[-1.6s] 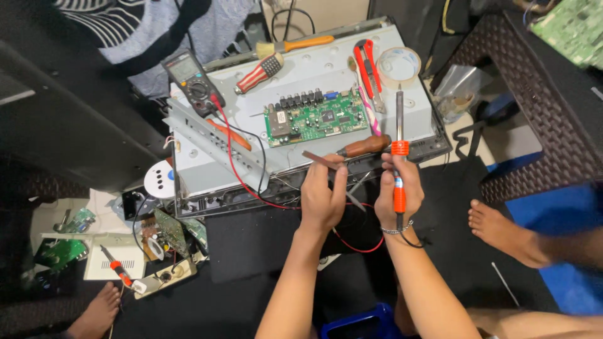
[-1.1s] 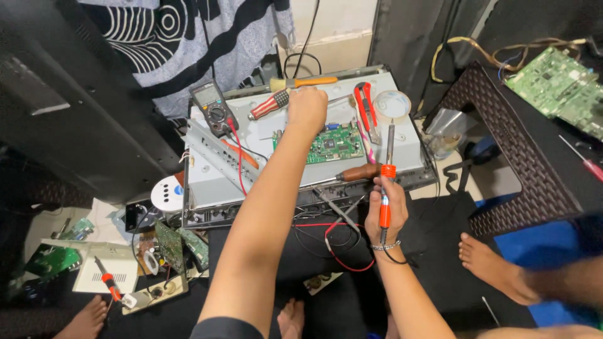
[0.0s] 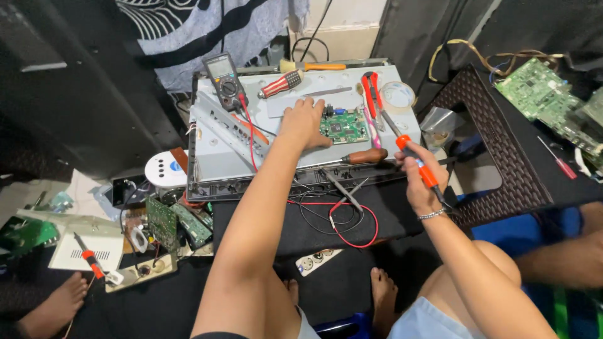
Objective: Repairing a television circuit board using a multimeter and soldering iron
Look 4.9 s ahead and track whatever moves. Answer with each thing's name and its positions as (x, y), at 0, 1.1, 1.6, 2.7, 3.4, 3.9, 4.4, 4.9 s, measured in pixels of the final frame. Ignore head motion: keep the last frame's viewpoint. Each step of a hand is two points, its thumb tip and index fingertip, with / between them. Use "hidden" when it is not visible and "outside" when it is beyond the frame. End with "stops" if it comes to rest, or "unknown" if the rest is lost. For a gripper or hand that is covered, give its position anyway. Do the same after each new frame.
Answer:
orange-handled soldering iron: (407, 146) (381, 134) (342, 126) (387, 148) (375, 162) stops
green TV circuit board with connectors: (328, 127) (323, 129) (313, 133) (313, 121) stops
left hand: (331, 145)/(322, 102) (299, 142)/(297, 139) (301, 129)/(299, 124) (326, 130)/(325, 133) stops
right hand: (408, 157)/(407, 145) (380, 146)/(380, 131) (332, 151)/(336, 129) (391, 157)/(391, 144) (382, 172)/(381, 160) (376, 172)/(375, 159) stops

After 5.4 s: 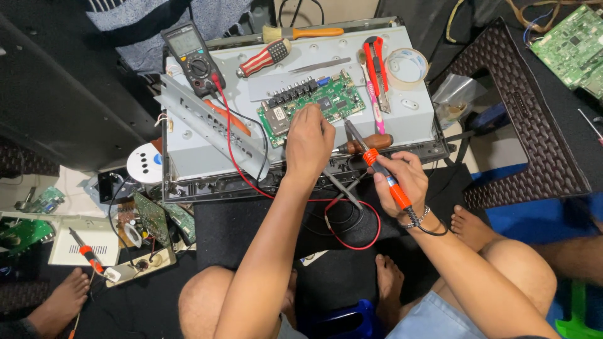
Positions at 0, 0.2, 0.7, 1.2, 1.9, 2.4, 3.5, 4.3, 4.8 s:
orange-handled soldering iron: (373, 160) (374, 160) (383, 159) (437, 119) (407, 157) (379, 166) (377, 167) (372, 166) (371, 166)
right hand: (376, 173)/(377, 158) (377, 172)/(377, 157) (387, 172)/(388, 156) (433, 135)/(442, 116) (407, 174)/(408, 157) (380, 182)/(378, 165) (378, 183)/(376, 166) (373, 180)/(372, 164) (371, 180)/(370, 164)

